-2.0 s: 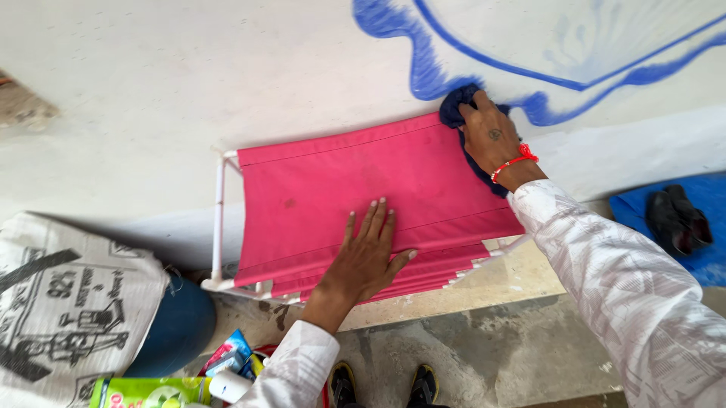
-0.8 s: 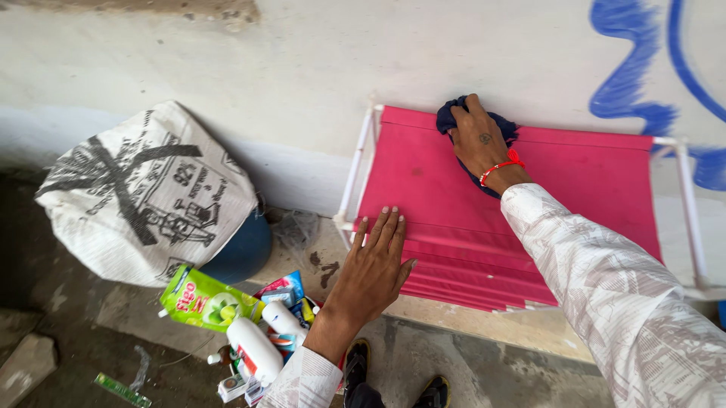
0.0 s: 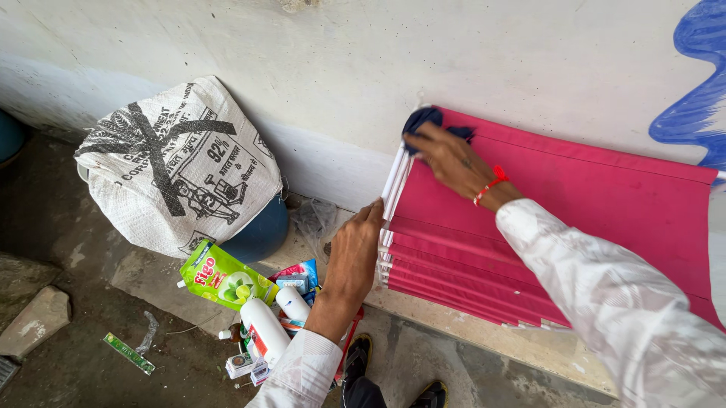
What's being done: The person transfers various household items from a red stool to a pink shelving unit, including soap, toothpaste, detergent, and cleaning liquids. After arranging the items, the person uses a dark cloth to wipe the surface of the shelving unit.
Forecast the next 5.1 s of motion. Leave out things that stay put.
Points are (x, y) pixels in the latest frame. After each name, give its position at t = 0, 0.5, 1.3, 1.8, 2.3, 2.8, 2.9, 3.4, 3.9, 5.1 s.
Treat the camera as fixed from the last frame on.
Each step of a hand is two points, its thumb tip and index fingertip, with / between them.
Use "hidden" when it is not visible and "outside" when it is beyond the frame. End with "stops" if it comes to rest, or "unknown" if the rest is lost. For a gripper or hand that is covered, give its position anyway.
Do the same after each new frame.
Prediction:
dark blue cloth: (429, 127) (424, 148) (430, 145) (402, 175) (431, 165) (508, 237) (537, 254) (691, 331) (718, 367) outside
left hand: (366, 231)/(377, 196) (364, 232)/(378, 198) (365, 236)/(381, 200) (368, 232)/(383, 199) (372, 229)/(381, 201) (382, 228)/(398, 199) (405, 238)/(416, 213) (510, 288)/(527, 263) (611, 341)/(637, 291) (612, 312)/(635, 298)
right hand: (425, 156)/(405, 136) (429, 154)/(404, 147) (427, 145)/(409, 138) (405, 199)/(390, 189) (435, 172)/(420, 150) (527, 237)/(509, 223) (561, 257)/(543, 235) (665, 351)/(692, 310) (722, 358)/outside outside

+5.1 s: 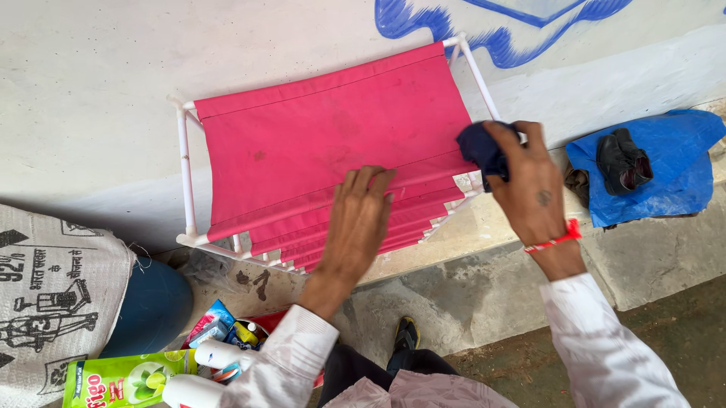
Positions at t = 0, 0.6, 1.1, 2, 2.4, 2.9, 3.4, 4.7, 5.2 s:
dark blue cloth: (485, 150) (368, 189) (444, 159) (352, 182) (267, 196) (236, 213) (263, 198) (239, 222) (437, 140)
left hand: (383, 193)/(388, 171) (315, 213)/(332, 204) (259, 244)/(277, 218) (208, 260)/(223, 237) (177, 265)/(198, 236) (158, 278)/(168, 244) (161, 270)/(171, 243) (165, 284)/(166, 244) (315, 219)/(326, 190)
right hand: (489, 173)/(488, 125) (379, 210)/(355, 173) (449, 178)/(443, 135) (370, 201)/(341, 169) (266, 200)/(260, 168) (254, 229)/(225, 205) (273, 208)/(254, 180) (242, 222)/(237, 196) (443, 155)/(439, 111)

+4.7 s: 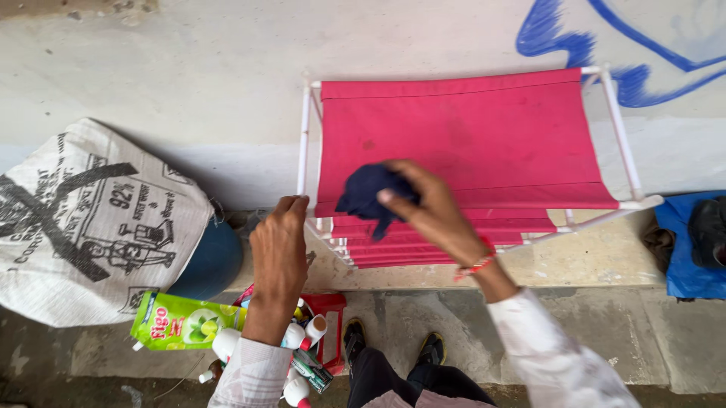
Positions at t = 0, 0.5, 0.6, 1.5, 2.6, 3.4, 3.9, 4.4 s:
dark blue cloth: (375, 195) (597, 165) (587, 172) (502, 141) (442, 118) (484, 95) (368, 154) (352, 122)
left hand: (290, 235)/(302, 197) (434, 211)/(454, 186) (443, 214)/(458, 189) (443, 214)/(458, 187) (392, 214)/(376, 197) (376, 220)/(364, 190) (360, 221)/(357, 190) (306, 217)/(321, 190)
right hand: (380, 196)/(378, 170) (597, 182)/(613, 137) (591, 190)/(599, 148) (505, 158)/(504, 124) (443, 126)/(453, 100) (481, 103)/(497, 76) (375, 163)/(372, 138) (368, 145)/(352, 123)

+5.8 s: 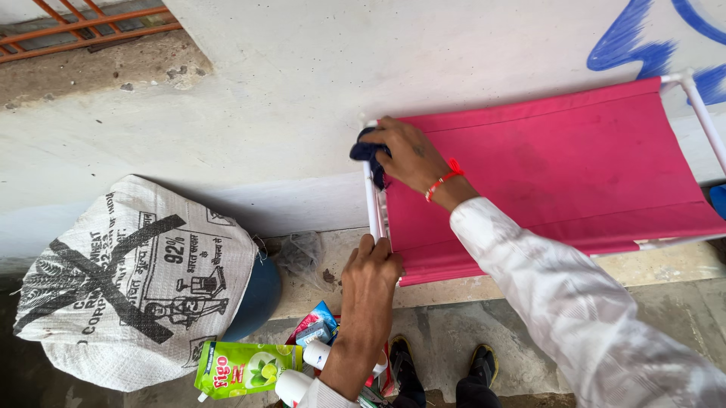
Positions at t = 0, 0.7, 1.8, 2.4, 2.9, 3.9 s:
dark blue cloth: (370, 153) (367, 165) (405, 255) (472, 220) (530, 225) (520, 231)
left hand: (376, 271)/(392, 266) (375, 282)/(392, 268) (394, 286)/(374, 205) (374, 275)/(368, 214) stops
right hand: (378, 153)/(363, 143) (380, 171)/(364, 155) (394, 259)/(387, 236) (481, 245)/(466, 214) (528, 240)/(537, 202) (518, 263)/(517, 230)

